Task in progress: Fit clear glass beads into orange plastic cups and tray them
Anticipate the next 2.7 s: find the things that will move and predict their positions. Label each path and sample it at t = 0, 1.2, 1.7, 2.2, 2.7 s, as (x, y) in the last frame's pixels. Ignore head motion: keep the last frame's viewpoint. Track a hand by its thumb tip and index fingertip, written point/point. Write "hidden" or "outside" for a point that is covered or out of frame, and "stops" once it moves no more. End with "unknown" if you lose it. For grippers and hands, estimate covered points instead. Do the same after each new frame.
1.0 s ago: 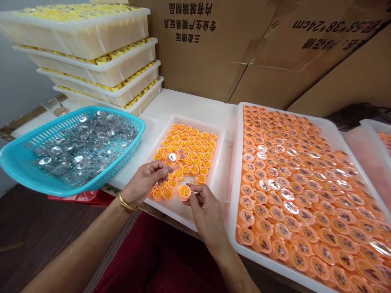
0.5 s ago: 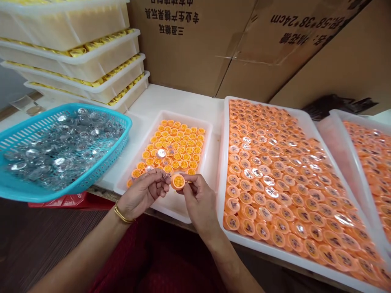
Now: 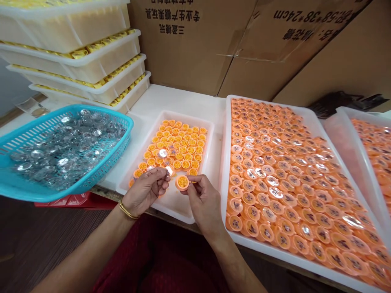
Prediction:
clear round glass piece: (169, 171) (170, 178) (182, 178) (178, 180) hidden
left hand: (167, 169)/(169, 172) (167, 176)/(171, 172) (183, 178)/(178, 175) (182, 174)/(174, 176) (181, 175)/(174, 177)

